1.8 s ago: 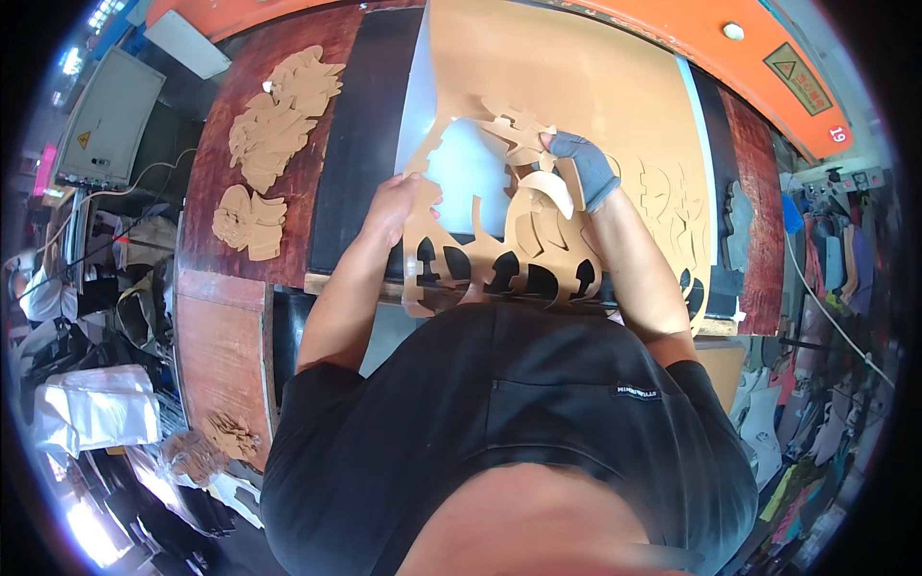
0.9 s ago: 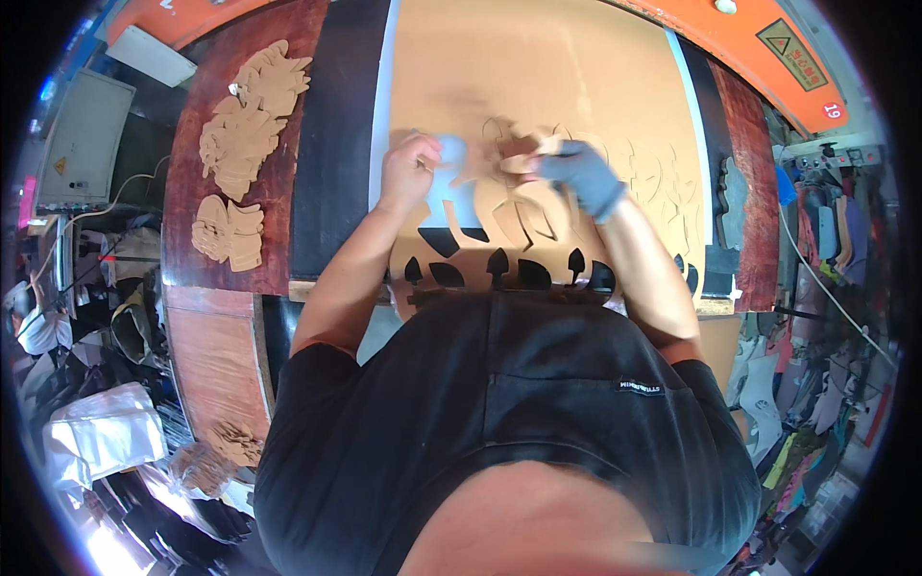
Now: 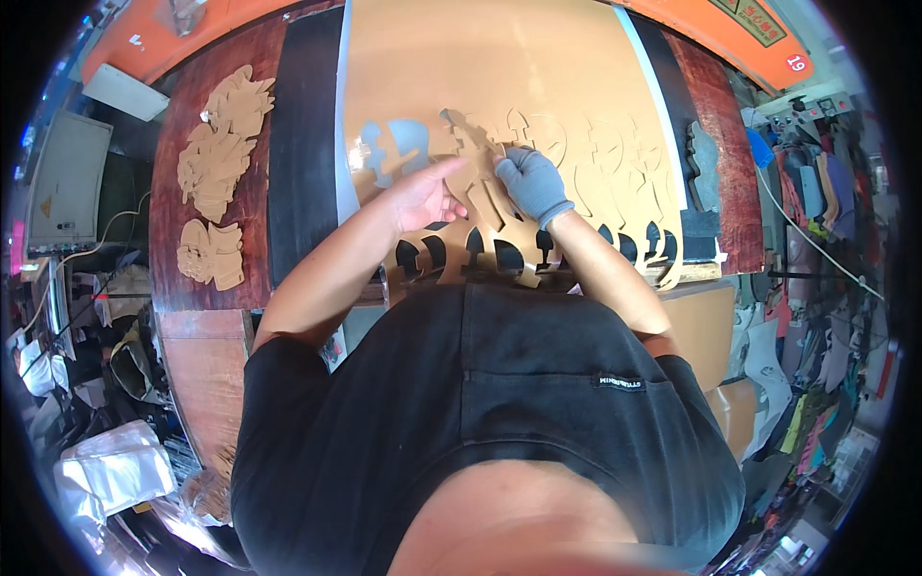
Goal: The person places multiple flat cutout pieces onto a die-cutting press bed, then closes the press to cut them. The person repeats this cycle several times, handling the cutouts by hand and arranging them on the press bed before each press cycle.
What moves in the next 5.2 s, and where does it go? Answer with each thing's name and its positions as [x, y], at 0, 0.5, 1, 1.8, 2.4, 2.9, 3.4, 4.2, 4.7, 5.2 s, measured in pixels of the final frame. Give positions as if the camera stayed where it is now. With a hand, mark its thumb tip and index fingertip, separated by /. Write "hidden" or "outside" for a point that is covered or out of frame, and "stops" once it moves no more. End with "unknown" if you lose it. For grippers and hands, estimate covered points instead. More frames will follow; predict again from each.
bunch of tan cutout pieces: [480, 161] [500, 150] [513, 149] [533, 148] [534, 131] [527, 142] [544, 144] [583, 156] [672, 155] [610, 151]
large tan leather sheet: [507, 122] [509, 106] [503, 101] [508, 111] [560, 94] [539, 101] [512, 108] [501, 101] [517, 101] [517, 103]
left hand: [463, 161]/[475, 176] [446, 153]/[466, 154] [433, 127]/[429, 102] [506, 142]/[495, 147] [477, 124]/[475, 139] [505, 142]/[521, 155] [512, 148]/[527, 157] [502, 141]/[499, 109] [580, 191]/[566, 171] [601, 162]/[588, 174]
right hand: [495, 157]/[498, 166] [508, 150]/[499, 153] [514, 145]/[513, 148] [545, 163]/[547, 154] [542, 159]/[551, 160] [528, 171]/[536, 170] [555, 170]/[557, 172] [602, 161]/[599, 165] [662, 162]/[670, 169] [611, 171]/[613, 177]

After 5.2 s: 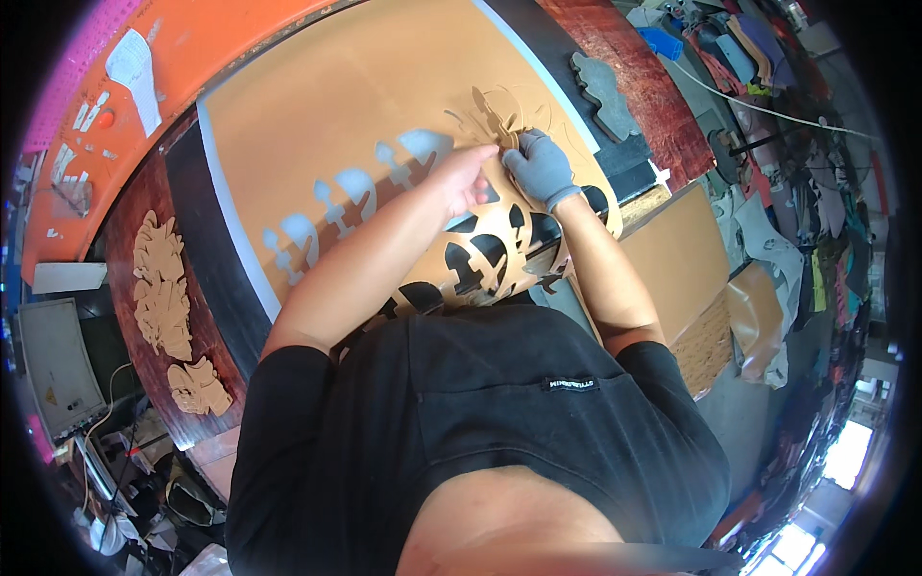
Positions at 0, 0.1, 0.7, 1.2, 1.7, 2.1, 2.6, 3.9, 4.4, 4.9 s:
bunch of tan cutout pieces: [500, 130] [495, 130] [502, 121] [619, 119] [552, 104] [536, 108] [538, 102] [659, 125] [435, 165] [385, 199]
left hand: [493, 148]/[489, 161] [490, 144]/[486, 150] [456, 160]/[455, 144] [437, 142]/[431, 113] [525, 154]/[519, 161] [540, 129]/[540, 145] [546, 131]/[550, 142] [532, 146]/[534, 136] [429, 135]/[446, 123] [390, 185]/[410, 181]
right hand: [507, 152]/[515, 153] [504, 153]/[513, 154] [501, 143]/[512, 147] [645, 114]/[641, 118] [548, 128]/[555, 130] [539, 129]/[546, 131] [538, 130]/[546, 123] [676, 120]/[664, 121] [510, 142]/[502, 132] [425, 177]/[427, 173]

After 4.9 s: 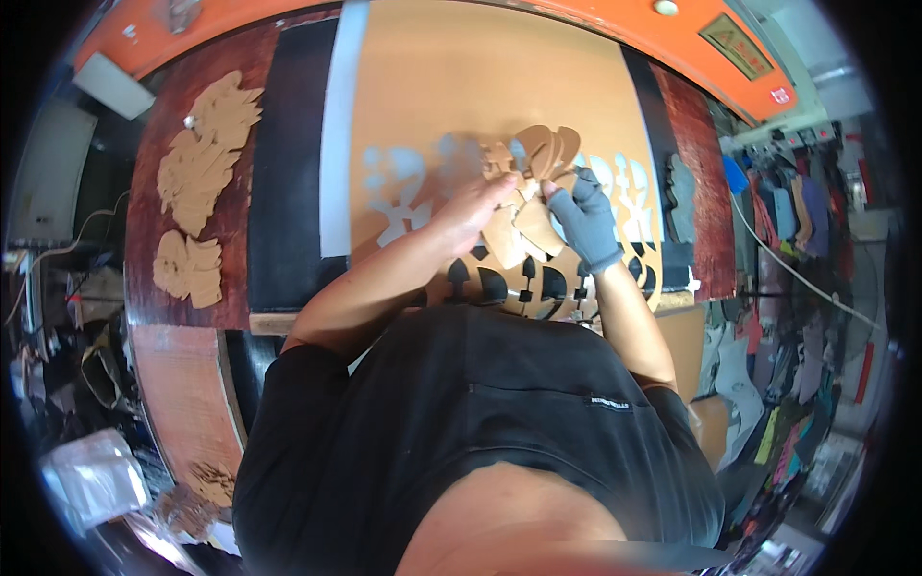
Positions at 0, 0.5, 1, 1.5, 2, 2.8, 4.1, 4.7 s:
bunch of tan cutout pieces: [527, 190] [512, 169] [429, 190] [324, 203] [183, 270] [176, 271] stops
large tan leather sheet: [497, 122] [497, 122] [497, 122] [497, 122] [497, 122] [505, 172] [501, 151] [494, 152]
gray metal cutting die: [680, 197] [680, 197] [680, 197] [680, 197] [680, 197] [680, 197] [680, 188] [623, 146]
left hand: [517, 180]/[527, 186] [507, 182]/[508, 157] [410, 201]/[428, 183] [292, 228]/[314, 194] [164, 270]/[170, 263] [332, 334]/[336, 350] [405, 188]/[389, 152] [410, 188]/[397, 160]
right hand: [548, 191]/[547, 188] [531, 183]/[523, 187] [433, 188]/[421, 161] [439, 152]/[402, 146] [576, 173]/[568, 175] [646, 278]/[645, 282] [667, 202]/[687, 190] [621, 164]/[624, 127]

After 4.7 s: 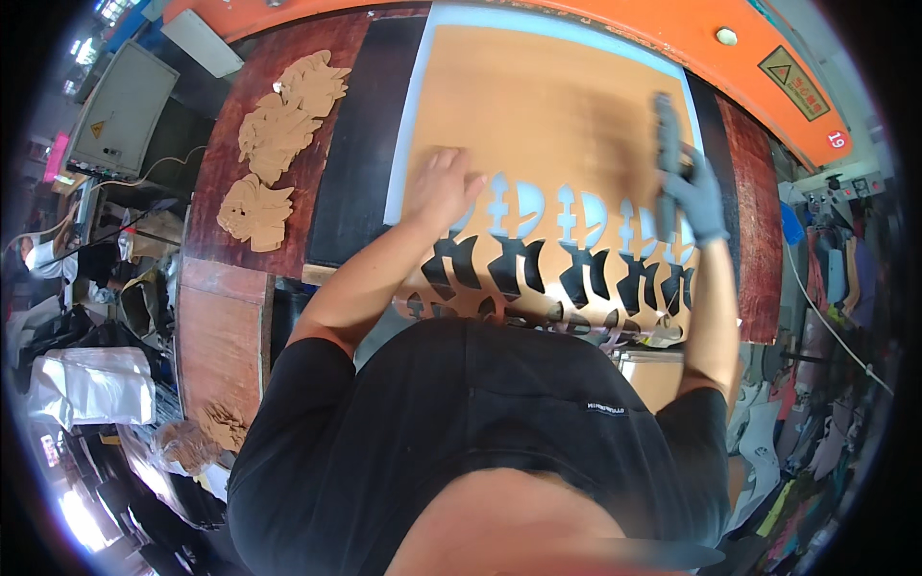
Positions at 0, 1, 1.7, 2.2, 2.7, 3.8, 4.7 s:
gray metal cutting die: [666, 166] [454, 129] [462, 124] [458, 120] [473, 143] stops
red and black sliding press bed: [519, 158] [519, 158] [519, 158] [519, 158] [522, 176] [535, 223] [523, 245]
left hand: [477, 180]/[469, 154] [433, 103]/[424, 84] [438, 78]/[439, 68] [417, 84]/[409, 70] [392, 266]/[386, 270] [373, 222]/[368, 236] [392, 276]/[372, 289]
right hand: [664, 183]/[672, 151] [484, 197]/[499, 149] [488, 174]/[498, 160] [491, 173]/[502, 146] [693, 312]/[697, 309] [724, 253]/[722, 244] [690, 292]/[690, 295]

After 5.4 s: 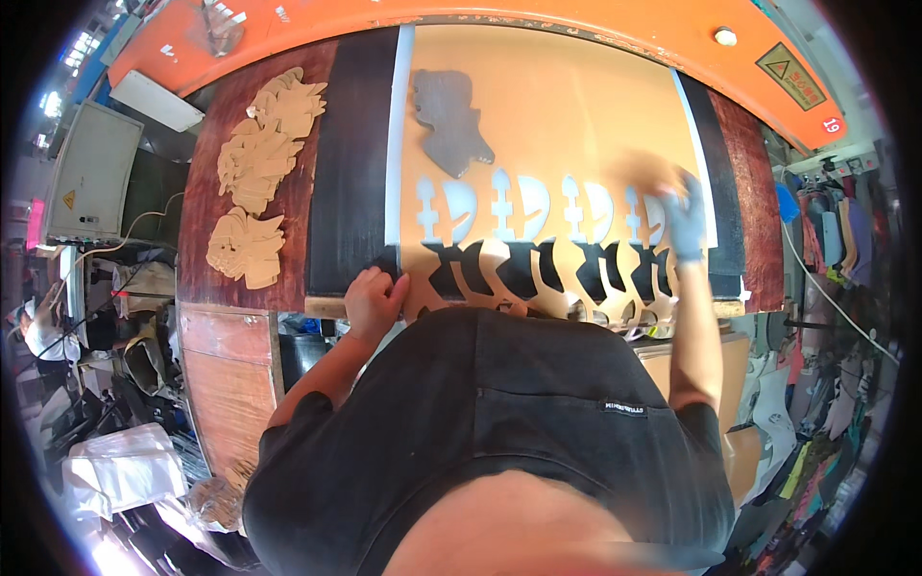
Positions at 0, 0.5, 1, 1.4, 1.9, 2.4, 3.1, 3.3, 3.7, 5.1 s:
gray metal cutting die: [449, 121] [457, 142] [522, 123] [527, 142] stops
red and black sliding press bed: [516, 166] [524, 190] [524, 190] [524, 190] [524, 190] [524, 190] [560, 239] [556, 262] [555, 270] [563, 481]
left hand: [405, 271]/[386, 288] [426, 196]/[424, 171] [457, 192]/[457, 163] [461, 196]/[462, 170] [461, 196]/[461, 170] [405, 295]/[391, 274] [407, 286]/[390, 305] [401, 282]/[384, 304] [396, 283]/[377, 300] [443, 485]/[430, 487]
right hand: [656, 198]/[670, 179] [460, 196]/[487, 151] [537, 166]/[544, 143] [530, 200]/[551, 158] [521, 200]/[546, 157] [717, 265]/[725, 253] [753, 239]/[752, 227] [772, 246]/[760, 240] [699, 261]/[702, 265] [665, 423]/[684, 398]

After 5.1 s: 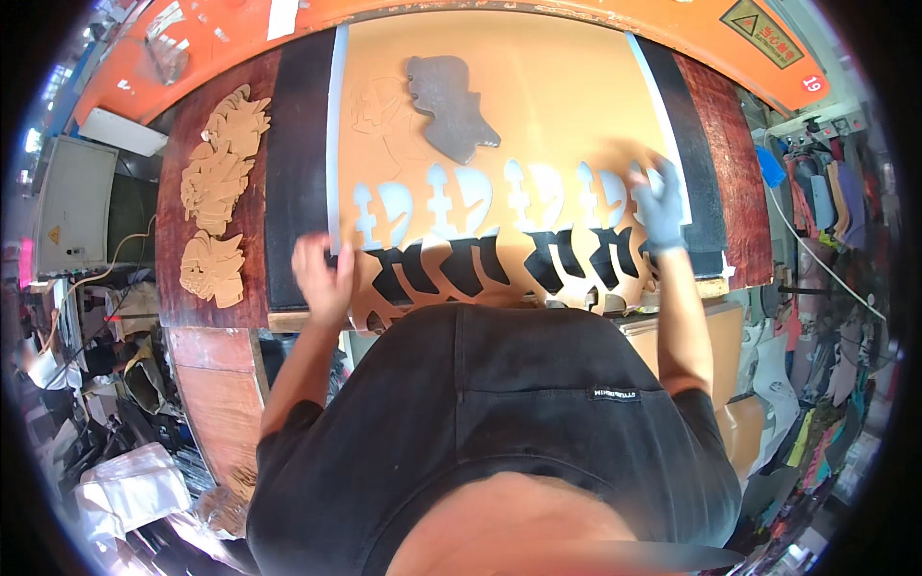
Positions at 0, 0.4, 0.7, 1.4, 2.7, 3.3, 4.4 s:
gray metal cutting die: [449, 107] [453, 118] [471, 109] [530, 115] stops
red and black sliding press bed: [478, 158] [478, 158] [478, 158] [478, 158] [518, 190] [533, 251] [512, 191]
left hand: [354, 241]/[337, 238] [432, 154]/[418, 122] [447, 165]/[441, 140] [444, 163]/[438, 139] [352, 285]/[352, 299] [346, 276]/[345, 290] [370, 283]/[354, 266]
right hand: [628, 181]/[645, 162] [456, 176]/[480, 127] [491, 143]/[498, 121] [534, 173]/[548, 132] [694, 271]/[691, 272] [681, 245]/[678, 251] [686, 239]/[697, 227]

